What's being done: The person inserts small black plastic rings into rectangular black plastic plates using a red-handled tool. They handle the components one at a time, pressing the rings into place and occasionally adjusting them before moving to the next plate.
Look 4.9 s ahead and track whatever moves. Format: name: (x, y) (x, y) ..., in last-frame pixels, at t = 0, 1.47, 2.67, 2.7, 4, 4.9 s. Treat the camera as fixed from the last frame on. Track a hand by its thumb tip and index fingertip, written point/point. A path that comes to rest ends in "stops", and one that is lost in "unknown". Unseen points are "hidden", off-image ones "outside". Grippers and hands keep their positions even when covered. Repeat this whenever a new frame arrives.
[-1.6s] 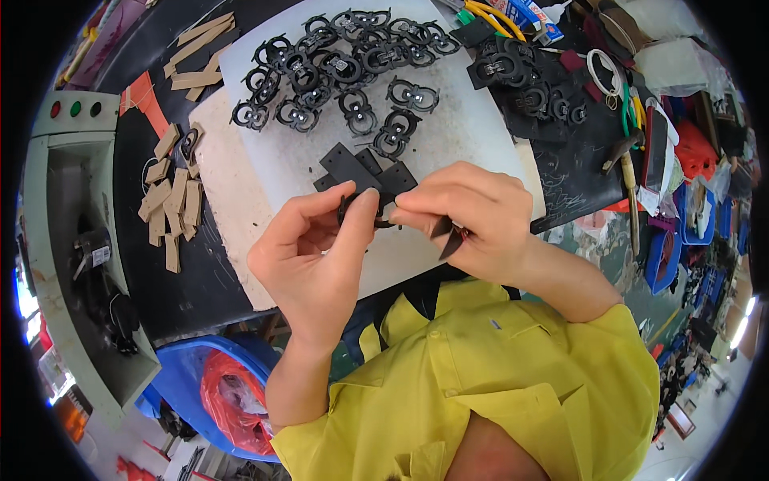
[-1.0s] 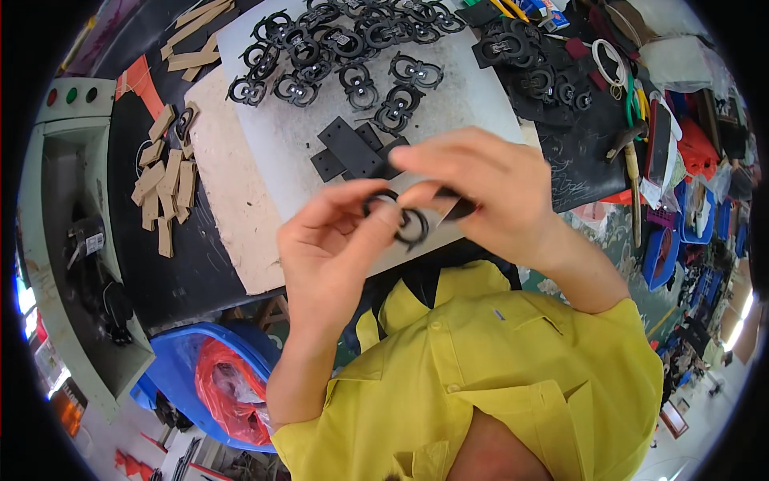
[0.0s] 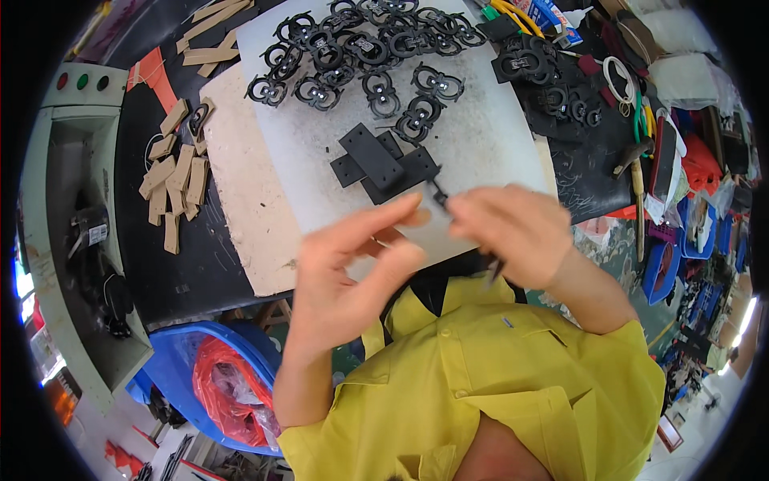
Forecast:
red-handled thread snips: (493, 265) (467, 208) (491, 208) (490, 208) (479, 234) (479, 228)
black double-ring buckle: (441, 196) (414, 217) (430, 226) (430, 225) (401, 257) (406, 225)
black rectangular plate: (371, 156) (399, 218) (417, 208) (417, 208) (399, 250) (400, 238)
left hand: (399, 227)/(396, 200) (373, 233)/(374, 201) (382, 235)/(383, 214) (382, 235)/(384, 215) (396, 268)/(390, 242) (377, 257)/(371, 226)
right hand: (462, 226)/(460, 204) (433, 196)/(417, 210) (447, 217)/(442, 224) (445, 217)/(442, 225) (424, 255)/(437, 240) (429, 239)/(424, 218)

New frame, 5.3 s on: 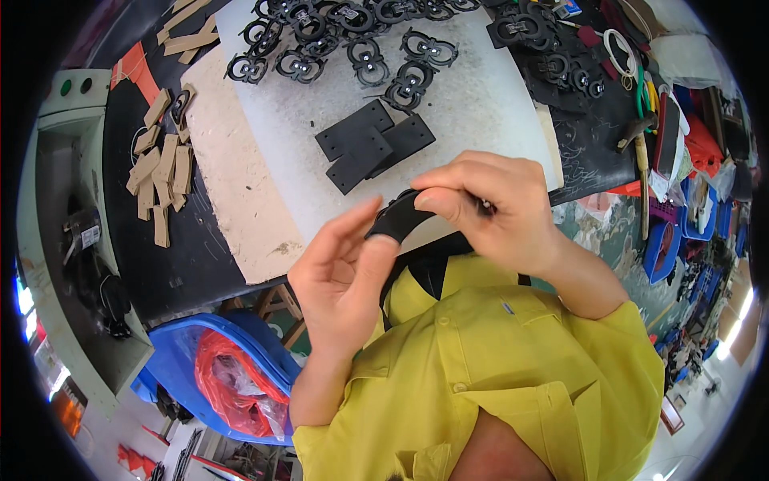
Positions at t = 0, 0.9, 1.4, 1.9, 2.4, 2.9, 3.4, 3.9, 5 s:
red-handled thread snips: (483, 206) (438, 193) (424, 227) (435, 244) (452, 184) (457, 208) (464, 215) (438, 206) (485, 173)
black double-ring buckle: (402, 196) hidden hidden hidden hidden hidden hidden hidden (421, 206)
black rectangular plate: (400, 216) (374, 243) (394, 256) (381, 224) (355, 187) (399, 235) (388, 226) (392, 213) (418, 195)
left hand: (379, 233)/(374, 203) (374, 225)/(374, 218) (387, 245)/(385, 232) (366, 217)/(364, 193) (329, 201)/(319, 207) (394, 242)/(391, 211) (376, 235)/(376, 208) (377, 228)/(369, 199) (360, 213)/(360, 186)
right hand: (423, 204)/(420, 183) (440, 214)/(420, 162) (449, 236)/(440, 218) (419, 257)/(416, 248) (404, 214)/(408, 204) (427, 211)/(424, 196) (468, 224)/(443, 204) (458, 218)/(448, 201) (439, 179)/(433, 203)

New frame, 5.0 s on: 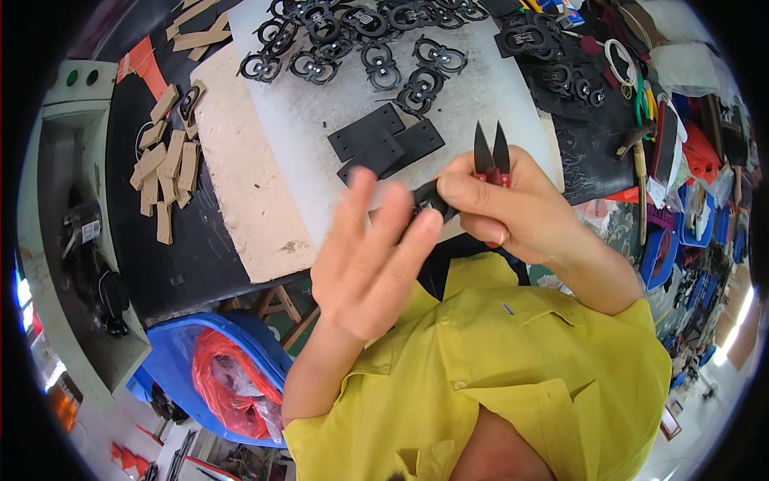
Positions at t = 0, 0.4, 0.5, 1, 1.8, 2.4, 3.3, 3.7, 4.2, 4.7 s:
red-handled thread snips: (493, 176) (482, 181) (490, 185) (592, 81) (489, 231) (516, 170) (494, 284) (518, 261) (488, 220) (497, 198)
black double-ring buckle: (430, 207) (415, 220) (426, 216) (540, 68) stops
black rectangular plate: (427, 197) (406, 210) (415, 207) (532, 70) stops
black double-ring buckle: (421, 90) (421, 90) (421, 90) (419, 81) (417, 183) (418, 179) (423, 208) (407, 240) (404, 242) (418, 221)
black rectangular plate: (373, 159) (373, 159) (373, 159) (373, 159) (373, 159) (373, 159) (373, 159) (359, 178) (402, 208) (413, 200)
left hand: (373, 212)/(375, 185) (387, 216)/(390, 211) (401, 214)/(400, 210) (414, 84)/(402, 78) (410, 175)/(404, 161) (417, 178)/(395, 155) (399, 236)/(381, 203) (337, 199)/(329, 174) (360, 230)/(369, 199) (403, 257)/(384, 207)
right hand: (450, 181)/(443, 204) (441, 191)/(439, 208) (448, 194)/(447, 203) (562, 61)/(577, 49) (463, 205)/(466, 174) (463, 188)/(461, 168) (461, 234)/(446, 216) (453, 250)/(437, 234) (434, 245)/(417, 224) (432, 216)/(433, 191)

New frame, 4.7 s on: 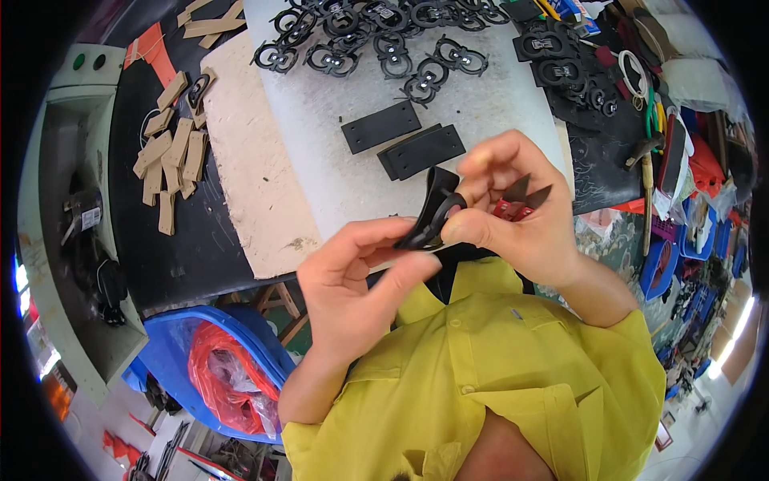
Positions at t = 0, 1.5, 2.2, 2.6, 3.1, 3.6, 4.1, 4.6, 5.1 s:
red-handled thread snips: (518, 204) (504, 195) (510, 201) (500, 228) (500, 225) (477, 202) (457, 237) (470, 249) (482, 230)
black double-ring buckle: (435, 224) (425, 213) (424, 208) hidden hidden hidden hidden hidden hidden
black rectangular plate: (433, 202) (425, 206) (424, 235) (427, 230) (431, 233) (412, 250) (423, 260) (416, 230) (431, 213)
left hand: (418, 260)/(400, 207) (413, 232)/(385, 171) (404, 256)/(390, 215) (432, 240)/(416, 203) (441, 249)/(425, 217) (402, 233)/(402, 230) (415, 248)/(412, 237) (407, 217)/(404, 205) (414, 211)/(406, 203)
right hand: (451, 219)/(453, 194) (445, 218)/(443, 209) (457, 209)/(453, 196) (461, 204)/(458, 211) (463, 215)/(466, 216) (475, 235)/(458, 177) (490, 236)/(474, 222) (457, 263)/(452, 252) (453, 248)/(453, 231)

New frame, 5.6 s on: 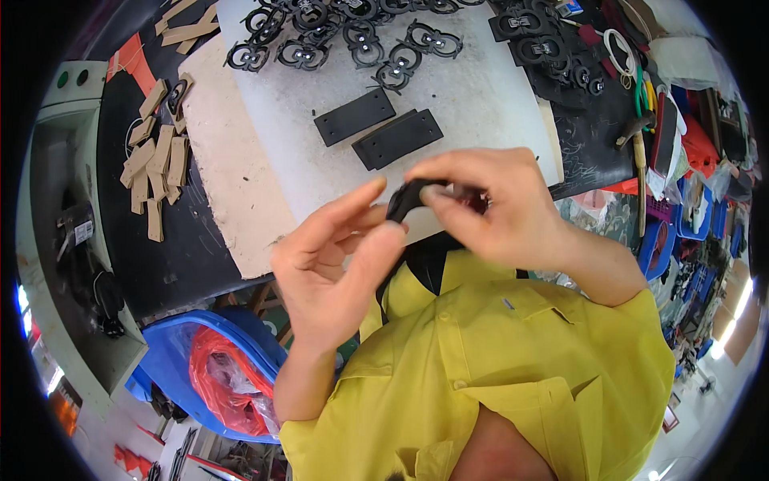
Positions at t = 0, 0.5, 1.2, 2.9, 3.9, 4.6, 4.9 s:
red-handled thread snips: (473, 197) (481, 204) (462, 214) (582, 74) (486, 224) (474, 219) (472, 255)
black rectangular plate: (411, 195) (385, 204) (394, 182) (522, 64) stops
black double-ring buckle: (399, 66) (399, 66) (399, 66) (399, 66) (395, 192) (393, 207) (394, 209)
left hand: (394, 234)/(371, 183) (358, 219)/(358, 198) (359, 205)/(358, 176) (389, 84)/(364, 85) (384, 191)/(373, 178) (383, 205)/(364, 193) (385, 209)/(367, 194)
right hand: (432, 191)/(416, 173) (470, 213)/(458, 181) (452, 214)/(440, 194) (551, 60)/(557, 51) (441, 211)/(443, 176) (428, 214)/(433, 186) (441, 230)/(429, 199)

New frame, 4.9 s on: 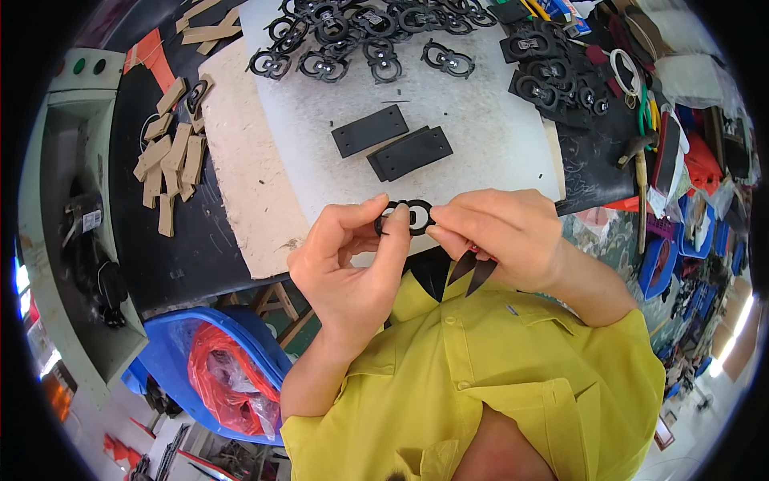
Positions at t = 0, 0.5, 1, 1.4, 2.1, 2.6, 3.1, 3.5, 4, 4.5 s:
red-handled thread snips: (476, 263) (522, 194) (474, 231) (486, 174) (482, 231) (481, 209) (489, 201) (475, 204) (475, 172) (498, 235)
black double-ring buckle: (405, 218) (448, 162) (381, 217) (406, 207) (424, 231) (415, 241) (429, 236) (406, 215) (415, 197) (393, 192)
black rectangular plate: (370, 130) (376, 129) (361, 155) (397, 186) (414, 213) (418, 226) (419, 235) (402, 199) (417, 206) (395, 210)
left hand: (397, 217)/(381, 202) (347, 139)/(339, 125) (315, 162)/(317, 136) (353, 214)/(357, 180) (386, 224)/(395, 206) (395, 232)/(403, 218) (416, 248)/(413, 212) (393, 222)/(362, 172) (387, 209)/(383, 174) (379, 231)/(374, 189)
right hand: (448, 240)/(439, 210) (470, 177)/(463, 157) (438, 208)/(405, 199) (425, 212)/(422, 190) (434, 237)/(443, 213) (427, 245)/(438, 218) (433, 246)/(443, 227) (423, 235)/(437, 222) (430, 194)/(449, 207) (443, 219)/(438, 189)

